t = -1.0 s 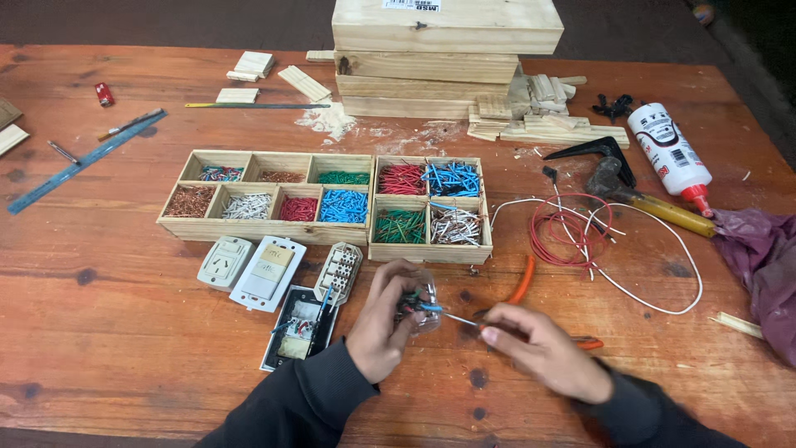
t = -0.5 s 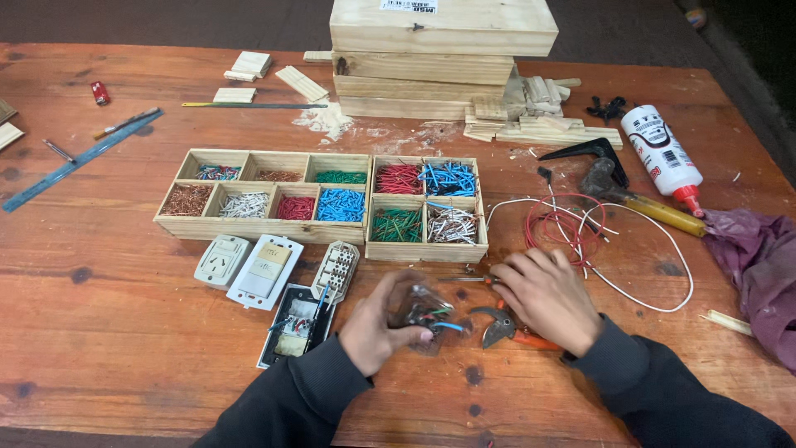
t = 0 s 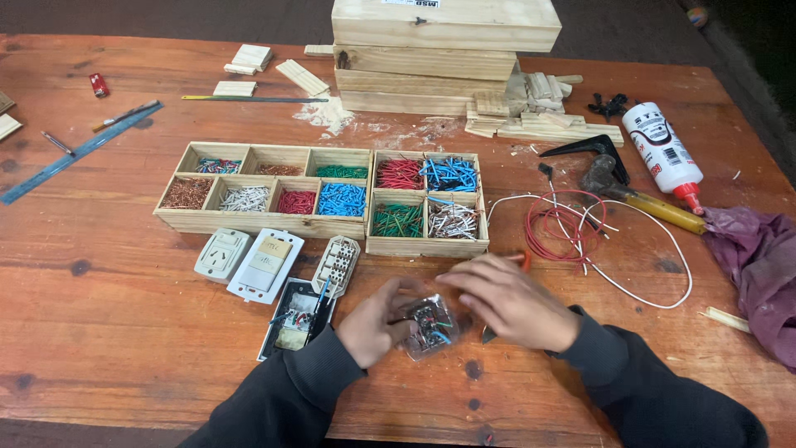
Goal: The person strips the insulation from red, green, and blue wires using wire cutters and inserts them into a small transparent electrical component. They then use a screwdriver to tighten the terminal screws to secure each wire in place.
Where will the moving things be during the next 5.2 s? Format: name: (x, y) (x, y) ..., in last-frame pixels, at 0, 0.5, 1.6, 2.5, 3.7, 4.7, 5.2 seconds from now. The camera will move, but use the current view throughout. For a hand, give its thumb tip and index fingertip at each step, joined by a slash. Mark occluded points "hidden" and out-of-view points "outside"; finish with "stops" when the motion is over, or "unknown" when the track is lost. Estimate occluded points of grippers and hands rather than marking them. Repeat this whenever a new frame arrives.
small transparent electrical component: (429, 326) (422, 328) (425, 323) (412, 314) (346, 278) (339, 287) (328, 286)
left hand: (415, 327)/(423, 294) (416, 303)/(408, 285) (420, 317)/(416, 310) (394, 326)/(387, 297) (285, 286)/(271, 248) (251, 244)/(261, 232) (242, 250)/(243, 245)
right hand: (462, 298)/(440, 279) (437, 341)/(422, 295) (431, 324)/(436, 311) (420, 322)/(421, 303) (354, 295)/(351, 264) (330, 329)/(344, 269) (301, 343)/(340, 267)

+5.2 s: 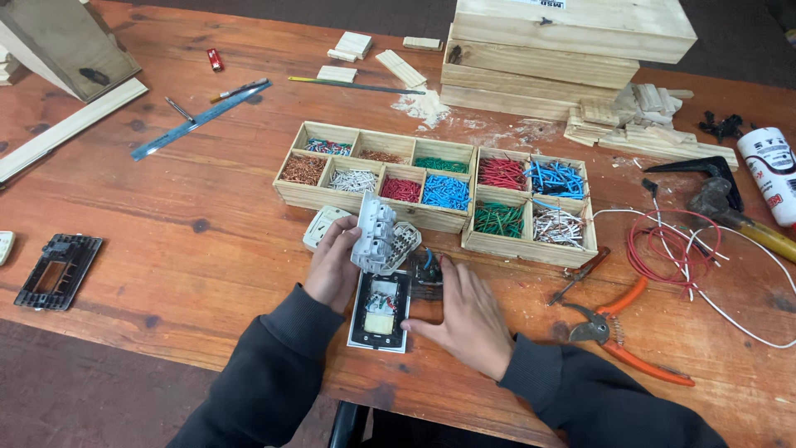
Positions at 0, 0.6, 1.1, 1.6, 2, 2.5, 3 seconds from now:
white switch plate with modules: (373, 233) (367, 235) (496, 280) (523, 316) (525, 320) (536, 328) (533, 323)
left hand: (357, 230)/(357, 225) (348, 233)/(351, 223) (458, 287)/(472, 255) (505, 305)/(503, 268) (506, 313)/(511, 277) (519, 321)/(502, 295) (507, 333)/(509, 287)
right hand: (403, 325)/(443, 257) (398, 322)/(433, 247) (501, 333)/(534, 249) (529, 356)/(536, 281) (545, 355)/(544, 291) (553, 366)/(551, 304) (553, 348)/(553, 307)

